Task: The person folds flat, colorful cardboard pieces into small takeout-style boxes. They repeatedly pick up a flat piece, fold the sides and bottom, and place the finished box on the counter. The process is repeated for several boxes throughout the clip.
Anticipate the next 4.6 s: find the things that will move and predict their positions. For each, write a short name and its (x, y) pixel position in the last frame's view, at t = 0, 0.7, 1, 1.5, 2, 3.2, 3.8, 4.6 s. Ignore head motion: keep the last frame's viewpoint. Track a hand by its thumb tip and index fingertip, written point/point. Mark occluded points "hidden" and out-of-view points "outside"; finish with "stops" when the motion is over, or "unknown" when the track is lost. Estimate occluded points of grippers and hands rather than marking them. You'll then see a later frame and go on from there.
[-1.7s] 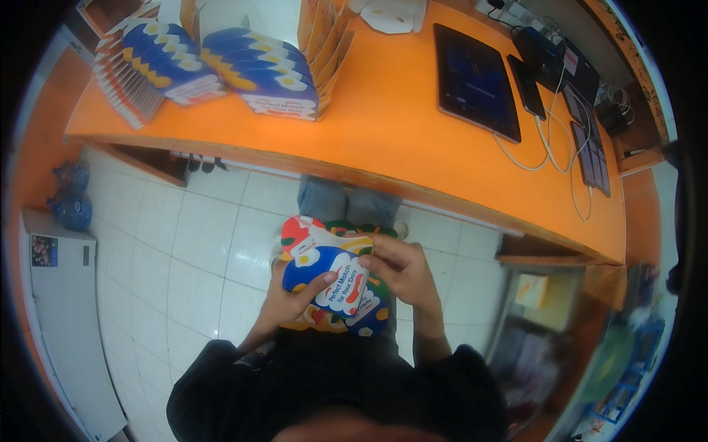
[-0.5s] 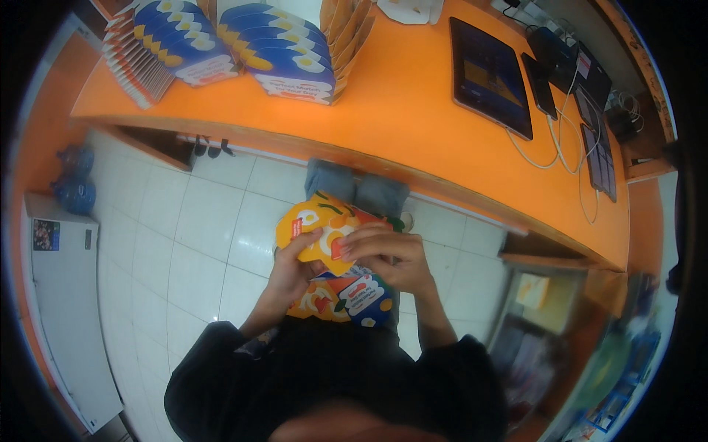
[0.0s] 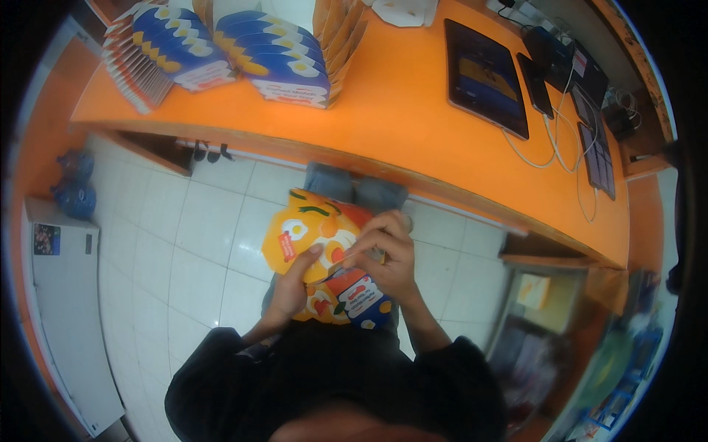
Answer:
colorful cardboard takeout box: (317, 235) (310, 225) (314, 226) (316, 227) (321, 237) (320, 258) (334, 267) (320, 299)
left hand: (314, 248)/(318, 232) (315, 243)/(311, 225) (313, 241)/(313, 223) (315, 244)/(315, 222) (304, 265)/(324, 243) (308, 229)/(315, 225) (314, 218)/(332, 222) (331, 267)/(334, 265)
right hand: (342, 263)/(350, 252) (335, 249)/(346, 241) (343, 246)/(358, 243) (345, 245)/(363, 241) (339, 270)/(362, 204) (351, 234)/(346, 223) (369, 238)/(356, 237) (362, 300)/(329, 230)

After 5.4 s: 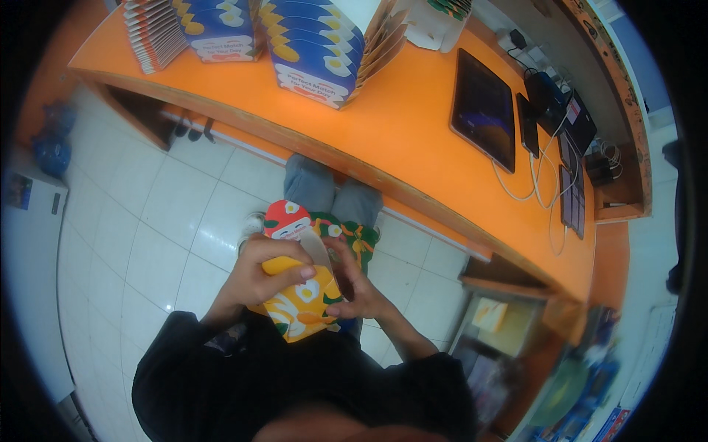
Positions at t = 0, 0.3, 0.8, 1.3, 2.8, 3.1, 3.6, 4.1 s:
colorful cardboard takeout box: (301, 290) (313, 270) (353, 244) (349, 235) (356, 233) (357, 240) (383, 232) (426, 120)
left hand: (312, 275)/(309, 271) (294, 242)/(284, 229) (303, 317)/(286, 222) (308, 289)/(264, 200) (298, 303)/(322, 254) (304, 293)/(327, 232) (316, 281)/(310, 205) (298, 209)/(295, 179)
right hand: (324, 312)/(320, 239) (341, 296)/(366, 226) (343, 318)/(385, 244) (354, 309)/(389, 226) (350, 298)/(411, 223) (345, 302)/(386, 231) (360, 292)/(379, 233) (415, 171)/(476, 143)

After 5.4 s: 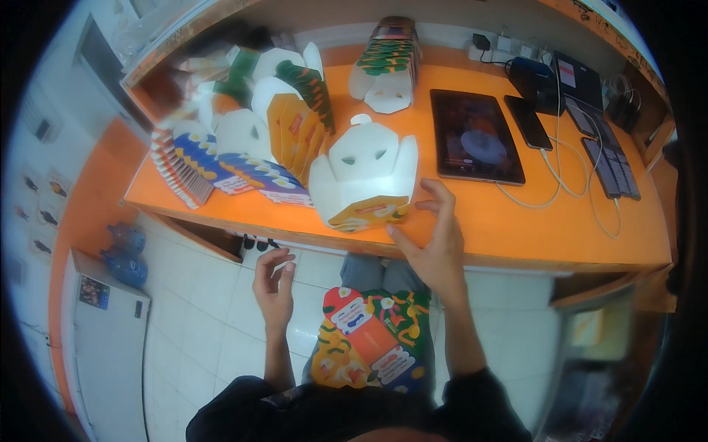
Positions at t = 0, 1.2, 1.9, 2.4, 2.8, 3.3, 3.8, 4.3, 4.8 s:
left hand: (291, 264)/(286, 254) (361, 311)/(344, 282) (350, 301)/(347, 288) (364, 308)/(363, 297) (356, 297)/(353, 296) (351, 296)/(347, 296) (357, 301)/(351, 293) (362, 305)/(356, 290) (363, 303)/(359, 289)
right hand: (392, 228)/(427, 182) (501, 188)/(497, 164) (388, 311)/(391, 291) (391, 317)/(389, 301) (418, 300)/(417, 290) (410, 303)/(407, 298) (409, 304)/(406, 297) stops

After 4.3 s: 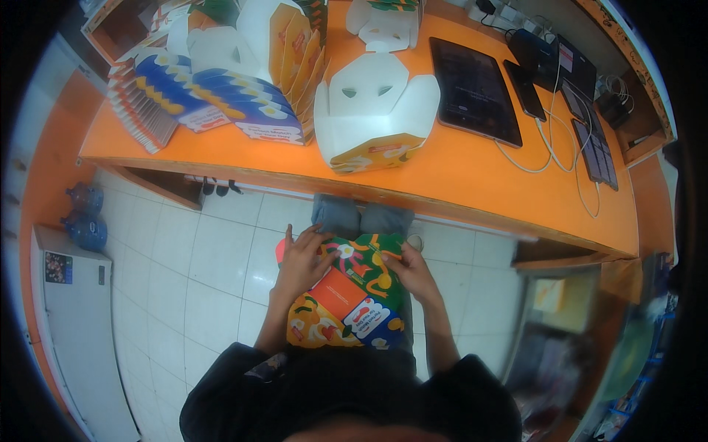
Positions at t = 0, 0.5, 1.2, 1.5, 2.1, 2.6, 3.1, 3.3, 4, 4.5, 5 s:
colorful flat cardboard box blank: (340, 294) (340, 294) (345, 287) (336, 287) (338, 289) (337, 281) (347, 275) (346, 264) (327, 249) (326, 243) (324, 254)
left hand: (336, 255)/(330, 238) (338, 253)/(334, 237) (340, 250)/(333, 235) (321, 276)/(323, 256) (334, 258)/(325, 240) (324, 245)/(310, 232) (339, 258)/(337, 242) (344, 260)/(341, 247) (270, 256)/(328, 234) (335, 270)/(334, 253) (333, 285)/(336, 264)
right hand: (382, 256)/(379, 245) (384, 251)/(382, 242) (343, 271)/(356, 239) (340, 282)/(345, 243) (346, 273)/(342, 255) (361, 251)/(361, 242) (370, 240)/(376, 218) (373, 238)/(376, 221) (357, 270)/(358, 262) (352, 265)/(367, 260) (346, 286)/(368, 227)

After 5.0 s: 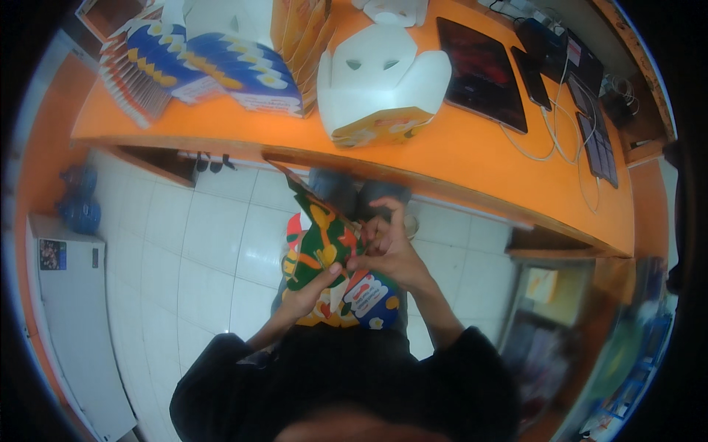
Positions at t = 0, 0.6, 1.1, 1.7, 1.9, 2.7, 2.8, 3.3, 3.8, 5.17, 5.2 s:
colorful flat cardboard box blank: (324, 232) (327, 282) (328, 284) (332, 275) (335, 281) (335, 284) (336, 284) (345, 280) (327, 278) (334, 238) (333, 239)
left hand: (334, 264)/(337, 242) (314, 299)/(330, 267) (314, 277)/(329, 252) (321, 256)/(332, 241) (322, 252)/(339, 242) (332, 246)/(343, 238) (335, 246)/(346, 237) (361, 262)/(367, 242) (307, 311)/(360, 285) (319, 240)/(325, 225) (320, 241)/(328, 226)
right hand: (348, 266)/(371, 205) (350, 269)/(355, 201) (359, 257)/(350, 248) (367, 248)/(363, 232) (371, 259)/(368, 248) (379, 256)/(367, 234) (381, 249)/(374, 214) (379, 253)/(383, 198) (368, 297)/(348, 244) (358, 277)/(355, 261) (356, 280)/(352, 262)

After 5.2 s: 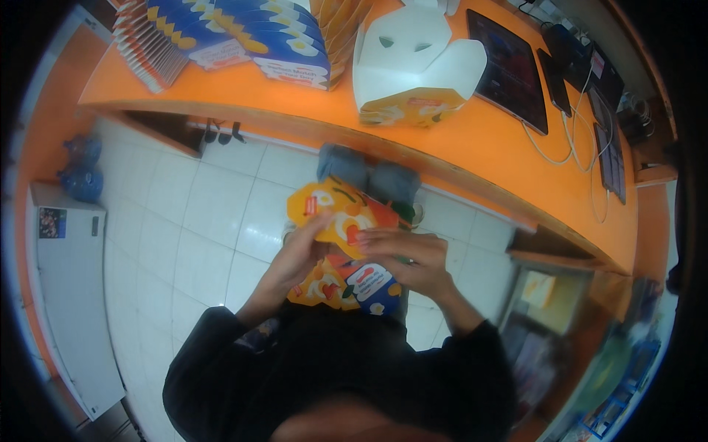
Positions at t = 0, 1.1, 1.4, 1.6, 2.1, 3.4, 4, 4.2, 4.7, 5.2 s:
colorful flat cardboard box blank: (345, 219) (349, 217) (348, 236) (348, 239) (346, 250) (357, 244) (344, 254) (339, 253) (331, 258) (328, 251)
left hand: (331, 219)/(339, 205) (359, 254)/(354, 229) (355, 248)/(356, 240) (352, 239)/(352, 236) (356, 236)/(345, 223) (354, 223)/(337, 184) (343, 233)/(348, 224) (342, 229)/(343, 223) (341, 222)/(342, 219) (325, 208)/(325, 209)
right hand: (365, 263)/(364, 244) (361, 261)/(359, 218) (362, 256)/(364, 227) (357, 253)/(360, 232) (354, 245)/(365, 241) (379, 224)/(384, 223) (370, 246)/(367, 206) (364, 257)/(355, 218) (361, 258)/(351, 221) (359, 253)/(355, 231)

